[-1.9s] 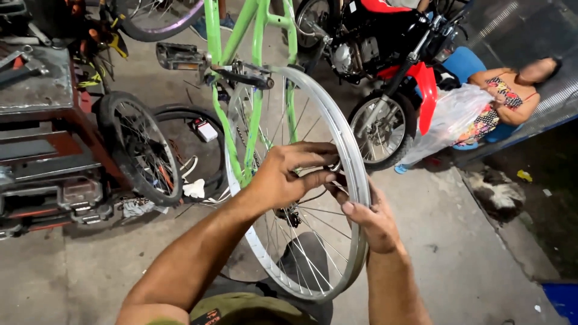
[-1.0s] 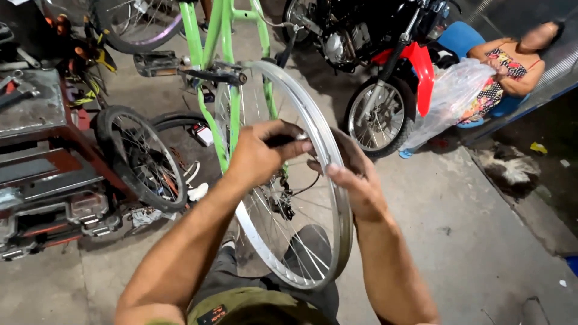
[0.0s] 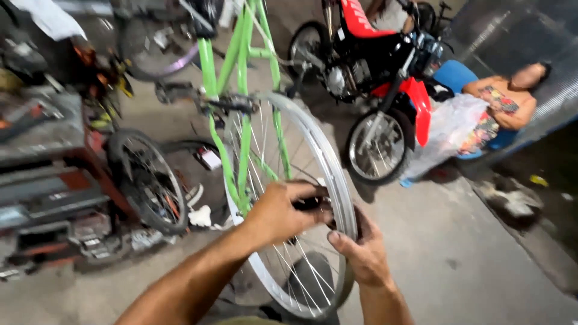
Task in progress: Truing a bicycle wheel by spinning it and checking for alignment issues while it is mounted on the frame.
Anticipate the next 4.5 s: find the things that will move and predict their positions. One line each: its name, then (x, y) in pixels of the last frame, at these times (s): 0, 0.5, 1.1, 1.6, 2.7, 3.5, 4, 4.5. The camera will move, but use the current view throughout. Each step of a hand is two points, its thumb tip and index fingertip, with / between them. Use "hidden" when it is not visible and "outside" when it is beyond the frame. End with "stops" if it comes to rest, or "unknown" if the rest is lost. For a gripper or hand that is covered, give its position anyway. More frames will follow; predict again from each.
bare silver bicycle wheel: (289, 206) (302, 201) (316, 205) (304, 208) (282, 204) (289, 207) stops
round metal spoke wrench: (318, 204) (317, 206) (318, 210) (321, 204) (298, 177) (313, 182) (317, 189) (318, 183)
left hand: (331, 220)/(321, 192) (335, 203)/(320, 205) (333, 220)/(326, 213) (331, 213)/(322, 206) (305, 189)/(299, 173) (321, 189)/(324, 171) (324, 191)/(322, 181) (323, 194)/(327, 179)
right hand: (331, 234)/(329, 198) (329, 241)/(350, 200) (337, 254)/(344, 198) (335, 240)/(355, 197) (324, 207)/(322, 147) (331, 237)/(325, 184) (324, 224)/(328, 167) (328, 227)/(333, 165)

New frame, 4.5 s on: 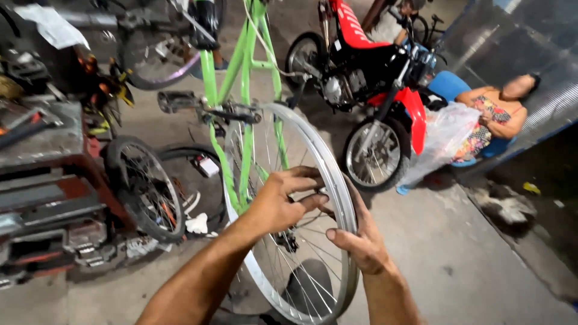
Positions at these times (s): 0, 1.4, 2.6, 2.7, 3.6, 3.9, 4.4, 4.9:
bare silver bicycle wheel: (291, 214) (315, 210) (278, 219) (275, 217) (284, 216) (293, 218) (310, 216) (326, 198)
round metal spoke wrench: (319, 191) (320, 195) (313, 201) (315, 196) (317, 198) (321, 206) (300, 202) (308, 211)
left hand: (324, 202)/(328, 187) (321, 183)/(330, 214) (310, 203)/(312, 191) (312, 193)/(314, 181) (325, 212)/(325, 202) (322, 211)/(321, 198) (310, 196)/(310, 197) (309, 203)/(311, 204)
right hand: (330, 235)/(334, 174) (336, 209)/(332, 197) (330, 227)/(325, 189) (333, 226)/(329, 202) (330, 243)/(336, 187) (332, 248)/(337, 187) (344, 212)/(337, 189) (344, 204)/(325, 193)

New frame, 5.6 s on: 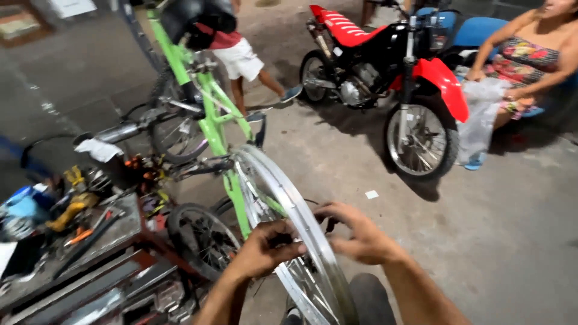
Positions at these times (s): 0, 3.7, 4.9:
bare silver bicycle wheel: (289, 239) (268, 250) (286, 245)
round metal spoke wrench: (291, 241) (225, 159) (229, 157)
left hand: (305, 250)/(304, 241) (228, 161)/(223, 154) (234, 158)/(228, 152)
right hand: (319, 241)/(308, 217) outside/(326, 317) (358, 322)/(351, 316)

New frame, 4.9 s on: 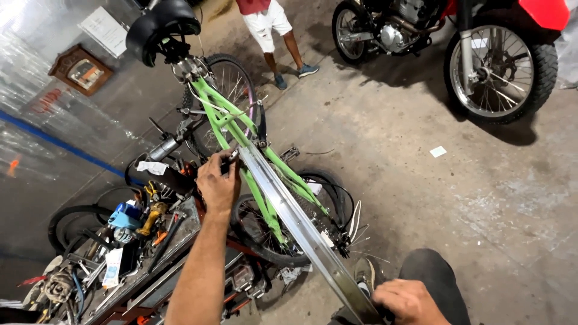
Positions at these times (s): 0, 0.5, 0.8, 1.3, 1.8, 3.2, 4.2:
bare silver bicycle wheel: (305, 233) (317, 224) (297, 237) (273, 239) (269, 235) (265, 233) (251, 240)
round metal spoke wrench: (231, 157) (226, 154) (238, 187) (249, 183) (255, 199) (265, 207) (276, 208)
left hand: (236, 157)/(229, 152) (232, 154)/(226, 149) (250, 189)/(240, 175) (258, 184)/(244, 174) (266, 203)/(246, 193) (264, 204)/(275, 202) (271, 212)/(287, 206)
right hand: (379, 313)/(378, 303) (379, 317)/(384, 285) (354, 216)/(342, 195) (248, 178)/(255, 155) (298, 206)/(298, 193) (284, 239)/(296, 184) (276, 255)/(277, 186)

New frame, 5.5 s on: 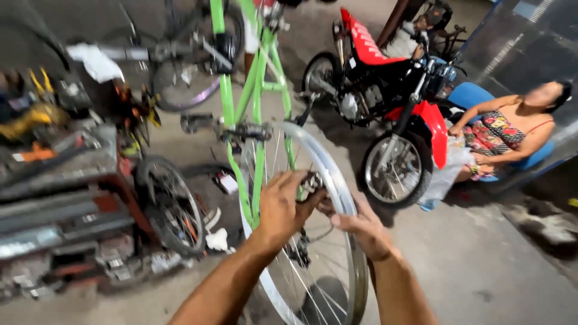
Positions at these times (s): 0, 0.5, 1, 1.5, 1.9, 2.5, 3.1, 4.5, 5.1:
bare silver bicycle wheel: (303, 226) (323, 230) (353, 233) (330, 232) (303, 227) (288, 223) (290, 225) (327, 235) (336, 237)
round metal spoke wrench: (312, 183) (315, 194) (317, 197) (318, 203) (328, 213) (319, 200) (322, 203) (281, 186) (266, 128)
left hand: (326, 192)/(313, 177) (330, 197)/(318, 188) (326, 204)/(323, 190) (328, 198)/(326, 209) (329, 214)/(330, 211) (328, 209)/(319, 194) (323, 210)/(324, 200) (296, 193)/(293, 186) (271, 132)/(270, 120)
right hand: (325, 221)/(318, 182) (330, 234)/(323, 192) (365, 244)/(355, 182) (338, 243)/(343, 198) (325, 219)/(324, 195) (332, 217)/(336, 197) (330, 223)/(340, 189) (338, 253)/(330, 224) (374, 296)/(339, 264)

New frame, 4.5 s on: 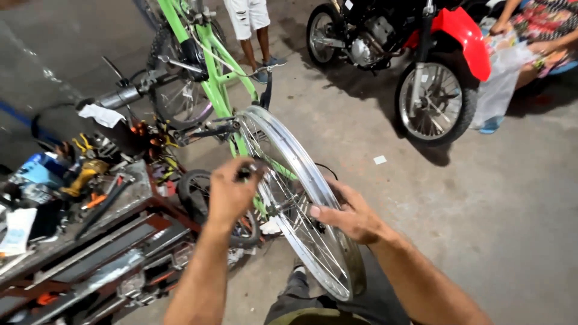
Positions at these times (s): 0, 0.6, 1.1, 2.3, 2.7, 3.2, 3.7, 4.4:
bare silver bicycle wheel: (298, 203) (310, 202) (291, 207) (282, 210) (277, 214) stops
round metal spoke wrench: (250, 170) (231, 119) stops
left hand: (267, 172)/(262, 166) (238, 121)/(233, 111) stops
right hand: (309, 217)/(303, 191) (357, 249)/(326, 226) (345, 270)/(349, 279) (330, 304)/(335, 277) (341, 310)/(334, 278) stops

